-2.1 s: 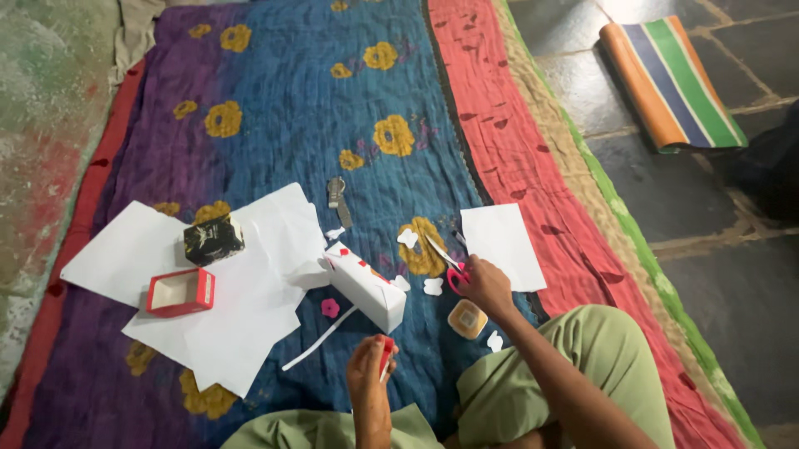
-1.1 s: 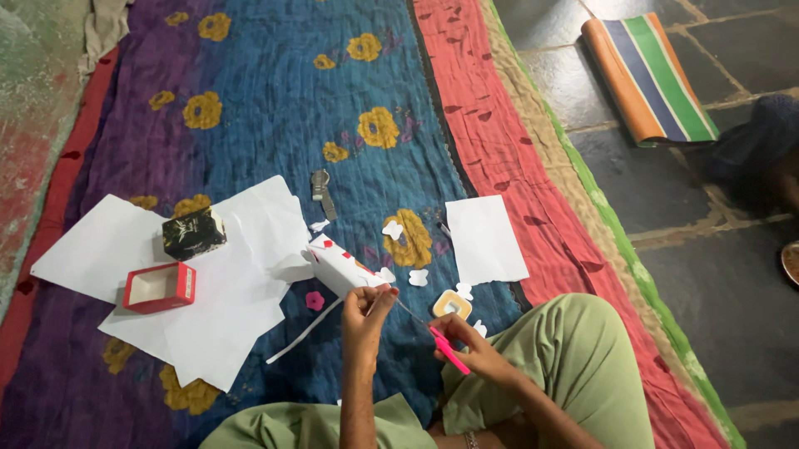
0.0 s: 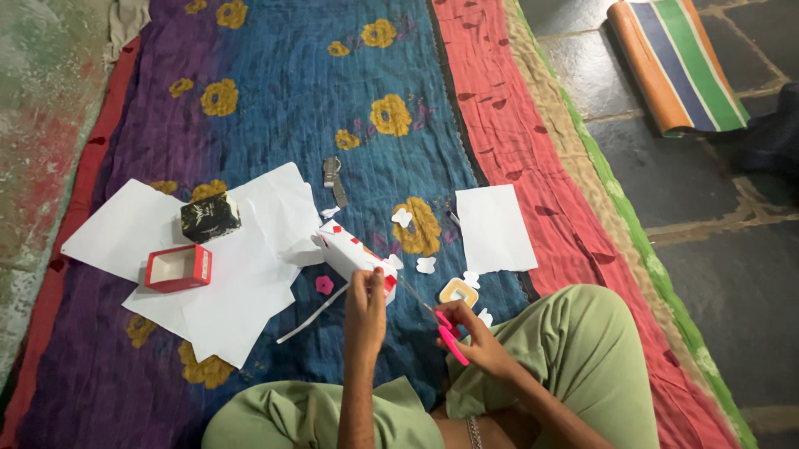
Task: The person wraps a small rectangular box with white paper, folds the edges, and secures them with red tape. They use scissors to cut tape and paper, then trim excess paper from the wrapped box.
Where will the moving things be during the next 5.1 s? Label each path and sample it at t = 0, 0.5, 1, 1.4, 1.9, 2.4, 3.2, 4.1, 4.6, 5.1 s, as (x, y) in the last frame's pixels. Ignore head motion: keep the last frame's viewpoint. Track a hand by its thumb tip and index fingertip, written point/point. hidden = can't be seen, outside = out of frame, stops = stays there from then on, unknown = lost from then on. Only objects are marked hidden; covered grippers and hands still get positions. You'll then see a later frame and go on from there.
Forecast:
pink-handled scissors: (443, 327) (460, 310) (457, 302) (451, 305) (450, 306) (458, 330) (446, 332) stops
red tape roll: (386, 284) (439, 323) (444, 323) (440, 330) (443, 323) (409, 305) (401, 306) (398, 314) stops
left hand: (378, 272)/(380, 282) (438, 308)/(432, 317) (442, 325)/(442, 322) (437, 329)/(444, 329) (434, 321)/(442, 318) (406, 311)/(409, 304) (394, 308)/(393, 295) (385, 308)/(389, 300) stops
right hand: (443, 337)/(438, 314) (448, 321)/(454, 293) (450, 323)/(449, 293) (447, 326)/(440, 303) (448, 318)/(440, 302) (463, 352)/(454, 325) (451, 362)/(444, 329) (447, 354)/(442, 332) stops

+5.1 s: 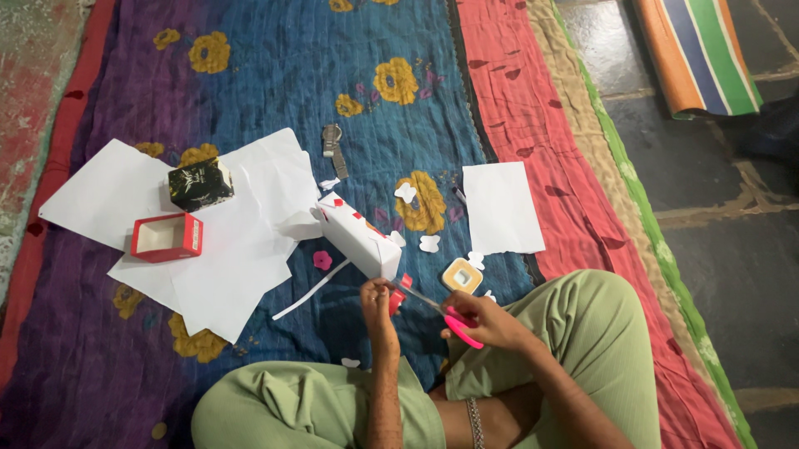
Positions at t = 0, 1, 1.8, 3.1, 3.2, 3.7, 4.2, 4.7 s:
pink-handled scissors: (447, 316) (445, 331) (461, 255) (473, 250) stops
red tape roll: (398, 294) (421, 301) stops
box wrapped in white paper: (360, 237) (360, 237) (360, 237) (360, 237) (363, 239) (348, 252) (348, 256) (346, 261)
thin white paper strip: (312, 291) (312, 291) (312, 291) (318, 289) (322, 292) (324, 272) hidden hidden
left hand: (381, 288)/(386, 280) (397, 296)/(401, 277) (368, 290)/(366, 278) (300, 304)/(276, 305) (301, 306)/(288, 306) (327, 264)/(322, 264) (340, 253)/(332, 260) (335, 260)/(330, 266)
right hand: (444, 335)/(445, 312) (448, 354)/(439, 332) (471, 275)/(472, 252) (409, 270)/(407, 262) (393, 270)/(390, 259) (379, 284)/(374, 273) (378, 289)/(375, 282) (371, 297)/(369, 288)

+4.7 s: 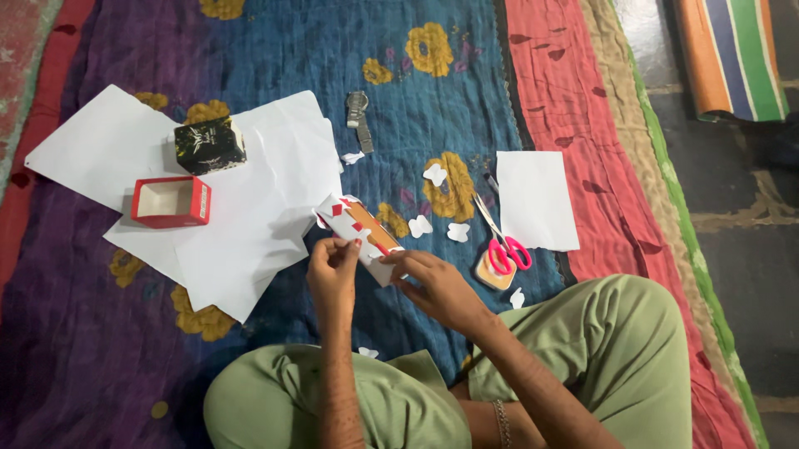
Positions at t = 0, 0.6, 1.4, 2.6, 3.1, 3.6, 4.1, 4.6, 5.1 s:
box wrapped in white paper: (362, 238) (361, 244) (351, 256) (352, 255) (352, 254) (348, 249) (345, 253) stops
left hand: (355, 241)/(347, 246) (326, 255)/(340, 249) (319, 262)/(337, 253) (323, 266)/(315, 262) (322, 264)/(321, 255) (366, 237)/(316, 236) (384, 240)/(312, 238) (385, 244)/(316, 240) (386, 248)/(317, 243)
right hand: (399, 288)/(399, 279) (382, 296)/(378, 287) (400, 227)/(398, 227) (406, 223)/(403, 226) (406, 226)/(401, 230) (404, 238)/(400, 238) stops

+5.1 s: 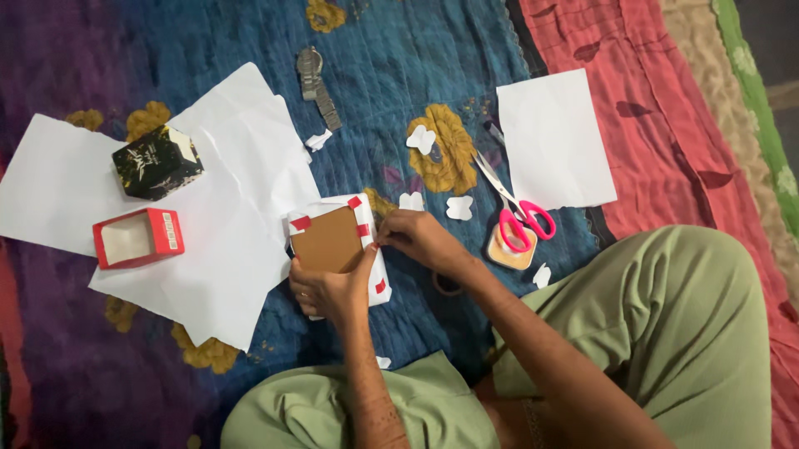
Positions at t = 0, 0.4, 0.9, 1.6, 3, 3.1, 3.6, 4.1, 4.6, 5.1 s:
box wrapped in white paper: (336, 251) (335, 253) (336, 254) (337, 256) (338, 258) (339, 259) (338, 257) (341, 255) (342, 256) (350, 237)
left hand: (374, 249)/(294, 260) (376, 252)/(293, 263) (375, 252)/(292, 264) (375, 253)/(294, 266) (373, 255)/(295, 268) (373, 255)/(295, 268) (375, 250)/(298, 265) (321, 268)/(300, 255) (321, 296)/(314, 257) (367, 274)/(346, 251)
right hand: (384, 245)/(382, 239) (382, 246)/(374, 212) (388, 243)/(387, 237) (383, 247)/(380, 240) (384, 250)/(381, 241) (393, 264)/(376, 243) (400, 287)/(387, 249) (403, 280)/(385, 247) (400, 274)/(385, 248) (395, 269)/(385, 253)

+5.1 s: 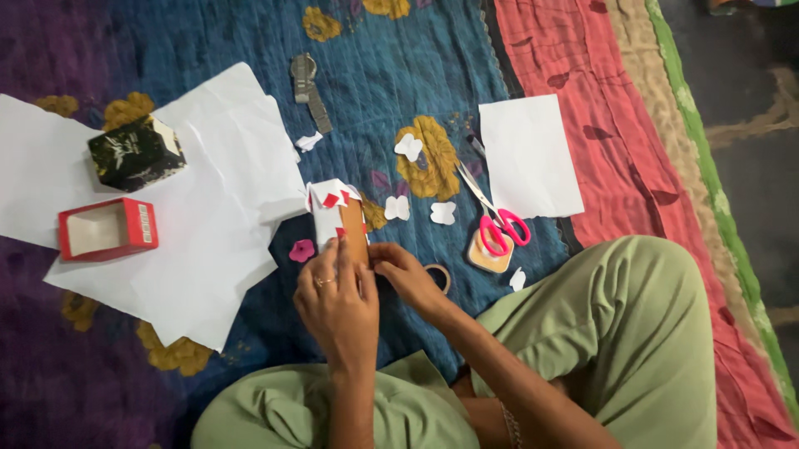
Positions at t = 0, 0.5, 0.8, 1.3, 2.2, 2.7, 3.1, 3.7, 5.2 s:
red tape roll: (436, 279) (436, 279) (437, 282) (448, 257) (441, 270) (437, 288) (432, 306) (425, 305) (417, 289)
box wrapped in white paper: (338, 231) (347, 220) (347, 220) (352, 222) (361, 218) (362, 220) (366, 220) (364, 216) (365, 212)
left hand: (360, 262)/(342, 238) (391, 258)/(359, 230) (395, 264)/(359, 231) (413, 268)/(364, 237) (434, 273)/(376, 233) (445, 273)/(380, 233) (426, 266)/(386, 233) (407, 275)/(379, 228) (406, 275)/(381, 226)
right hand: (378, 267)/(367, 252) (456, 241)/(448, 225) (432, 303)/(427, 260) (466, 276)/(450, 235) (462, 255)/(423, 267) (449, 285)/(430, 265) (450, 319)/(420, 265) (445, 327)/(433, 301) (435, 315)/(430, 304)

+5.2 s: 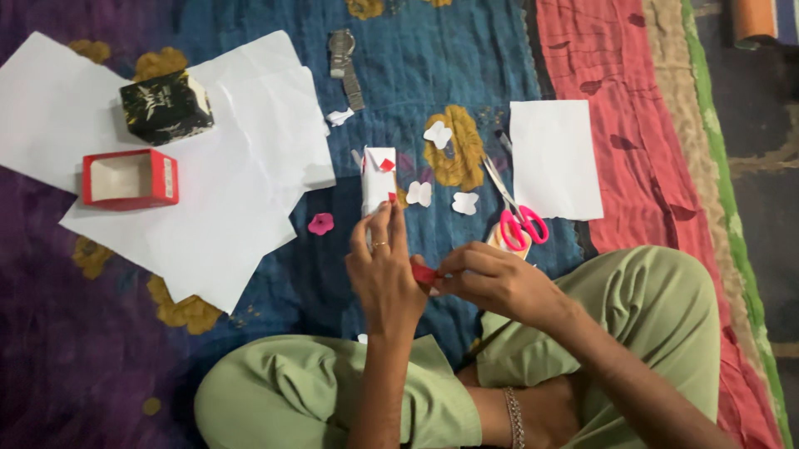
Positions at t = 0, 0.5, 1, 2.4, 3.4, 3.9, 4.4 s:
red tape roll: (423, 273) (417, 272) (419, 275) (420, 274) (441, 282) (452, 286) (446, 289)
box wrapped in white paper: (380, 191) (376, 193) (377, 193) (380, 193) (407, 209) (400, 204) (395, 206)
left hand: (413, 258)/(394, 206) (412, 254)/(389, 208) (410, 260)/(391, 211) (410, 260)/(396, 207) (461, 258)/(447, 218) (437, 271)/(429, 215) (431, 268)/(426, 215)
right hand: (442, 298)/(439, 286) (444, 288)/(439, 278) (444, 294)/(433, 285) (450, 295)/(439, 286) (443, 291)/(433, 284) (481, 310)/(473, 286) (472, 304)/(464, 291)

